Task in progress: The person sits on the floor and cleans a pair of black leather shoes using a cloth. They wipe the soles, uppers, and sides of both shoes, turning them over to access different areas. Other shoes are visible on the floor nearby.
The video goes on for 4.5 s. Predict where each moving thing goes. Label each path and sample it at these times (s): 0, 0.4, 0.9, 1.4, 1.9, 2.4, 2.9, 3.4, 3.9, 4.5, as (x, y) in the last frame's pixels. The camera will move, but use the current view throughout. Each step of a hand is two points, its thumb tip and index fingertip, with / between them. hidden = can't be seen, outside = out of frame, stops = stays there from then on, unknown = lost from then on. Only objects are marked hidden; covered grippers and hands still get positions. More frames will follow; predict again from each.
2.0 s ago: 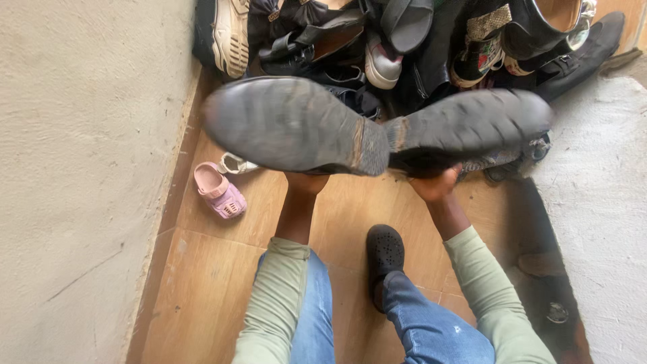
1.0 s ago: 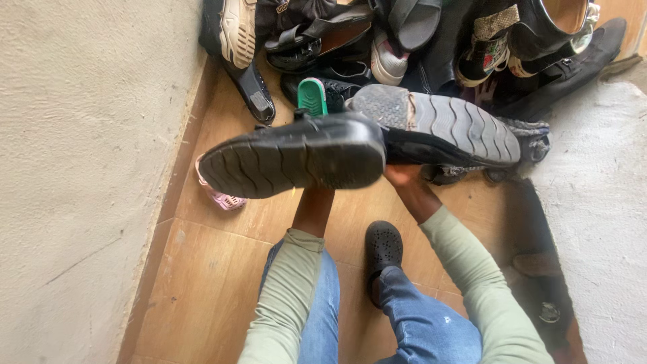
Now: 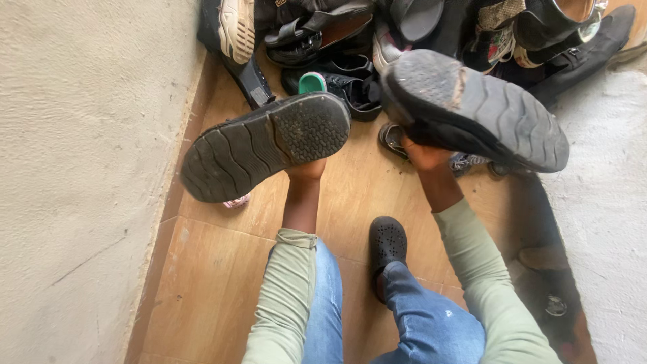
black leather buckle shoe: (265, 147) (277, 132) (275, 131) (298, 106) (279, 146) (270, 135) (276, 128) (272, 127) (291, 126) (289, 112)
black leather buckle shoe: (473, 111) (466, 121) (465, 117) (438, 95) (477, 112) (479, 128) (488, 121) (469, 117) (414, 128) (469, 111)
left hand: (276, 129)/(295, 113) (284, 128)/(303, 110) (288, 132)/(307, 113) (278, 129)/(293, 110) (292, 122)/(299, 121) (288, 129)/(301, 117) (297, 133)/(302, 127) (292, 126)/(294, 127) (305, 126)/(313, 130) (304, 128)/(312, 129)
right hand: (456, 120)/(435, 100) (447, 126)/(417, 108) (447, 120)/(421, 107) (444, 113)/(414, 101) (452, 128)/(431, 117) (451, 126)/(429, 112) (459, 127)/(446, 115) (451, 128)/(448, 132) (405, 135)/(394, 139) (458, 125)/(438, 117)

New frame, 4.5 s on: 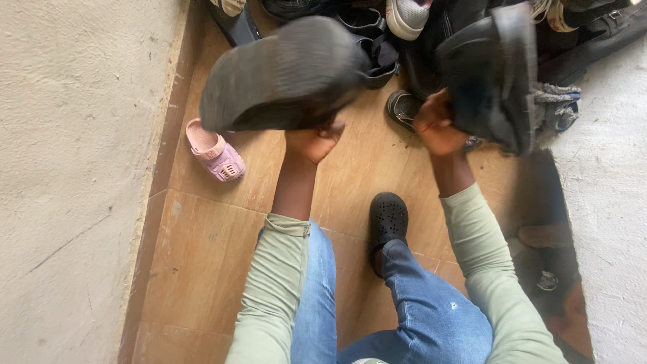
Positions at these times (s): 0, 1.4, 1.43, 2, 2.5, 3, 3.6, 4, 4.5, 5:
black leather buckle shoe: (283, 76) (271, 46) (269, 47) (361, 60) (270, 60) (304, 99) (265, 85) (288, 85) (280, 80) (276, 68)
black leather buckle shoe: (490, 81) (448, 43) (448, 44) (405, 80) (514, 56) (390, 96) (472, 114) (394, 92) (395, 74) (404, 75)
left hand: (301, 95)/(310, 97) (270, 79)/(281, 61) (274, 79)/(281, 63) (339, 94)/(351, 81) (265, 86)/(277, 68) (310, 102)/(319, 90) (268, 85)/(279, 70) (267, 87)/(297, 61) (268, 86)/(271, 77) (243, 88)/(253, 69)
right hand: (475, 96)/(454, 87) (480, 75)/(446, 51) (484, 75)/(448, 50) (430, 87)/(393, 76) (551, 78)/(506, 39) (358, 139)/(357, 113) (425, 135)/(426, 99) (383, 108)/(359, 84) (435, 57)/(403, 54) (453, 68)/(404, 56)

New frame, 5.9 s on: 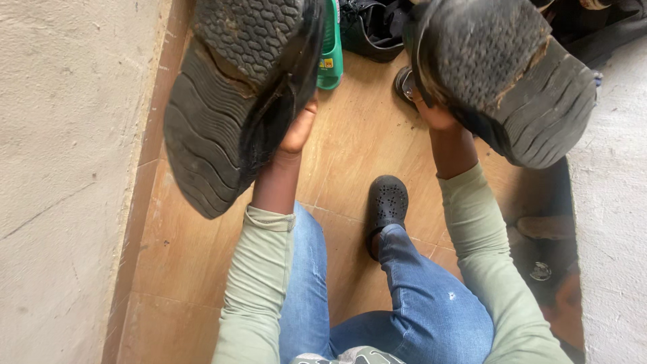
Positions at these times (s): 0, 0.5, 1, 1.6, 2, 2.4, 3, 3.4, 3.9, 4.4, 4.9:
black leather buckle shoe: (243, 96) (263, 96) (277, 87) (289, 86) (261, 91) (309, 64) (268, 53) (287, 94) (290, 26) (288, 75) (285, 42)
black leather buckle shoe: (500, 76) (501, 69) (467, 62) (474, 70) (492, 57) (478, 47) (500, 43) (363, 37) (472, 10) (380, 51) (485, 32)
left hand: (276, 80)/(290, 61) (296, 80)/(316, 64) (295, 74)/(312, 56) (298, 68)/(313, 54) (284, 68)/(299, 51) (276, 67)/(293, 49) (270, 51)/(283, 42) (324, 65)/(327, 79) (281, 64)/(281, 46) (314, 59)/(324, 46) (252, 52)/(274, 28)
right hand: (460, 63)/(444, 54) (465, 62)/(460, 60) (443, 72)/(429, 66) (436, 65)/(414, 55) (468, 64)/(459, 53) (448, 63)/(426, 51) (486, 54)/(480, 41) (377, 85)/(379, 74) (490, 36)/(463, 19) (368, 96)/(378, 69) (439, 69)/(452, 54)

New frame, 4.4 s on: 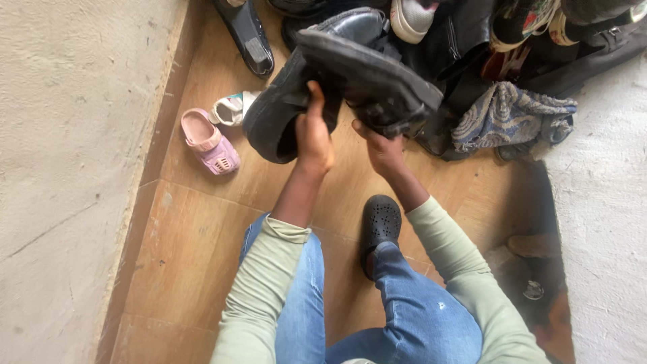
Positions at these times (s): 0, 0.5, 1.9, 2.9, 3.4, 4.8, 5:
black leather buckle shoe: (288, 101) (286, 73) (292, 109) (290, 114) (309, 109) (276, 83) (273, 90)
black leather buckle shoe: (372, 81) (466, 65) (382, 98) (459, 122) (453, 110) (374, 95) (358, 98)
left hand: (312, 88)/(322, 76) (255, 81)/(276, 60) (321, 93)/(332, 85) (310, 109)/(325, 94) (320, 107)/(338, 94) (280, 99)/(280, 98) (304, 101)/(287, 112)
right hand: (362, 121)/(371, 96) (427, 97)/(437, 84) (368, 139)/(365, 136) (441, 123)/(421, 111) (427, 104)/(412, 93) (394, 121)/(373, 116) (387, 122)/(373, 121)

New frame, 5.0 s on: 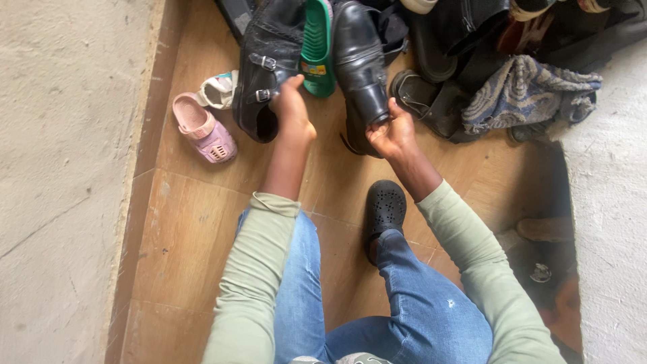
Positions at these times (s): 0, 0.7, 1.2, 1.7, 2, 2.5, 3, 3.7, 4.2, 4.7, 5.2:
black leather buckle shoe: (267, 66) (277, 55) stops
black leather buckle shoe: (361, 73) (342, 60) (359, 66) (356, 77) (347, 94) (348, 93) (349, 82) (387, 77) (384, 92) (368, 81) (352, 71)
blue-grey patterned cloth: (528, 95) (558, 66) outside (504, 16) (428, 39) (406, 117) (510, 37) outside hidden (443, 42) (427, 55)
left hand: (303, 78)/(285, 90) (371, 100)/(341, 59) (379, 111)/(354, 67) (336, 124)/(333, 70) (329, 123)/(328, 75) (331, 127)/(325, 76) (354, 104)/(320, 70) (394, 88)/(363, 58) (390, 100)/(383, 67) (374, 95)/(372, 59) (364, 83)/(350, 52)
right hand: (393, 99)/(377, 98) (461, 103)/(481, 89) (560, 107)/(558, 91) (447, 60)/(462, 39) (355, 76)/(360, 42) (365, 158)/(359, 145) (416, 90)/(419, 63) (413, 77)/(427, 65) (424, 87)/(416, 69) (399, 73)/(398, 58) (372, 91)/(376, 64)

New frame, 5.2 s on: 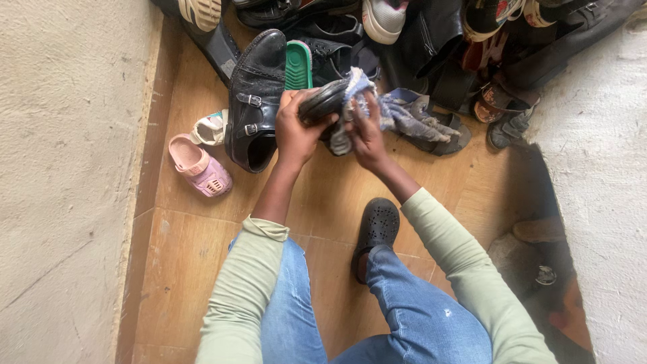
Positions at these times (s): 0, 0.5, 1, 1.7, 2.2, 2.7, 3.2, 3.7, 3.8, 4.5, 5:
black leather buckle shoe: (326, 106) (334, 112) (336, 111) (333, 106) (318, 100) (317, 107) (327, 124) (326, 131) (331, 132) (332, 96) (319, 83)
blue-grey patterned cloth: (369, 106) (366, 97) (380, 88) (386, 91) (356, 116) (368, 104) (371, 123) (349, 114) (366, 110) (367, 117) (367, 133)
left hand: (338, 116)/(321, 90) (332, 105)/(322, 82) (319, 87)/(321, 80) (331, 89)/(320, 67) (310, 88)/(292, 67) (318, 98)/(293, 72) (311, 126)/(325, 99) (304, 121)/(317, 112) (304, 122)/(317, 112) (318, 111)/(299, 60) (320, 128)/(298, 102)
right hand: (348, 120)/(349, 96) (361, 109)/(364, 85) (373, 101)/(371, 81) (377, 100)/(393, 72) (346, 140)/(341, 129) (356, 121)/(361, 100) (374, 112)/(382, 100) (345, 128)/(353, 98) (362, 124)/(367, 99) (370, 140)/(370, 111) (361, 136)/(359, 128)

